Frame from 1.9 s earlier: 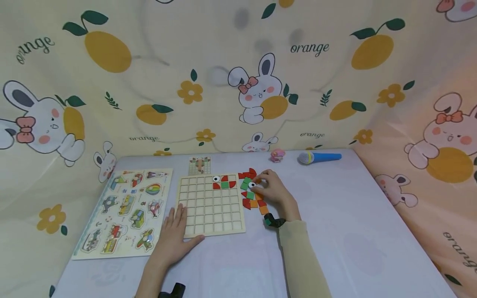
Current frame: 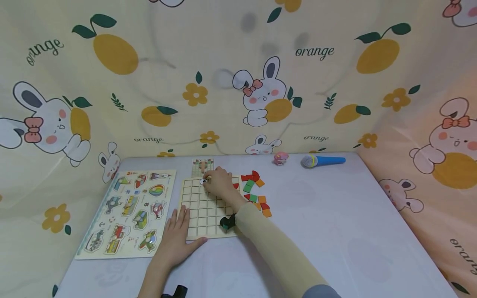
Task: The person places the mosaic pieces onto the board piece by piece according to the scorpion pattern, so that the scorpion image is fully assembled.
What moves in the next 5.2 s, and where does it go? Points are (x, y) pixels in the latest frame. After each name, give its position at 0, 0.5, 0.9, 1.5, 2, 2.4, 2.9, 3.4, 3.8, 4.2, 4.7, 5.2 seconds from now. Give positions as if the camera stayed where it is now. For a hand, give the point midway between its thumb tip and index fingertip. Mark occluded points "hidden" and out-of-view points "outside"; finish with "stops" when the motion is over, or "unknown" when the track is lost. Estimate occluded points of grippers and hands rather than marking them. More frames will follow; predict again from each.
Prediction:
red quarter-circle mosaic tile: (256, 174) (256, 174) (256, 174) (254, 172) (255, 169) (253, 168) (215, 172) (198, 181) stops
right hand: (207, 181) (232, 170) (261, 172) (259, 171) (257, 169) (255, 169) (218, 173) (201, 180) (199, 181) (199, 181) (199, 182) (239, 170)

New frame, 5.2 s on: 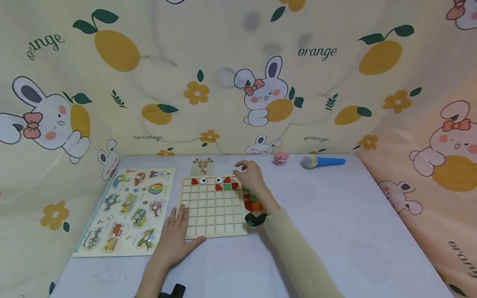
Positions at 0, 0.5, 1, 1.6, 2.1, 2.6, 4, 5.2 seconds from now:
red quarter-circle mosaic tile: (255, 178) (255, 178) (255, 178) (255, 176) (255, 174) (256, 173) (254, 169) (221, 182)
right hand: (238, 169) (266, 178) (263, 182) (261, 178) (263, 175) (260, 175) (257, 169) (223, 183)

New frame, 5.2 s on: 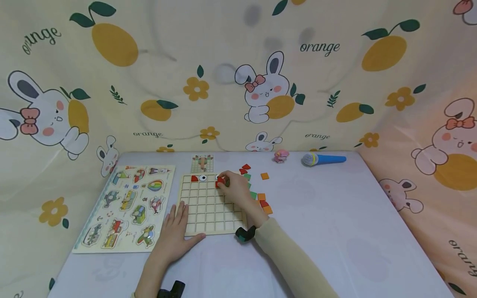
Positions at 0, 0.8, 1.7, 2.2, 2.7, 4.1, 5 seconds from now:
red quarter-circle mosaic tile: (221, 180) (205, 186) stops
right hand: (223, 180) (210, 186) stops

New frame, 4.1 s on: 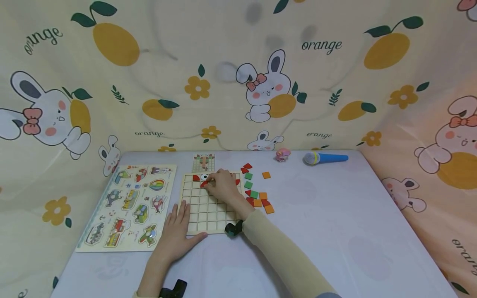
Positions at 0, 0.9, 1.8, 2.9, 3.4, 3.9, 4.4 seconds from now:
red quarter-circle mosaic tile: (250, 201) (250, 201) (250, 201) (250, 201) (250, 201) (251, 192) (251, 189)
right hand: (210, 183) (210, 184) (263, 171) (256, 192) (253, 199) (254, 193) (256, 191)

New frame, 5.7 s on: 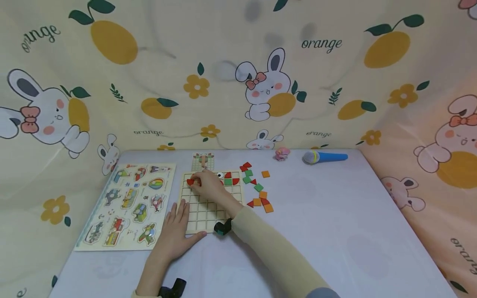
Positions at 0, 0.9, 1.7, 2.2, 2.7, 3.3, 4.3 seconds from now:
right hand: (195, 182) (192, 183) (195, 185) (195, 183) (200, 180) (268, 176) (265, 185)

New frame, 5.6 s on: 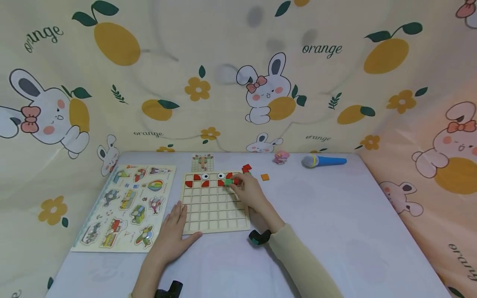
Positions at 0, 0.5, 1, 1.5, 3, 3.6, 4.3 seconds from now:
green square mosaic tile: (228, 182) (198, 184) stops
right hand: (235, 183) (204, 182) (204, 182) (209, 180) (266, 184) (269, 179) (270, 177)

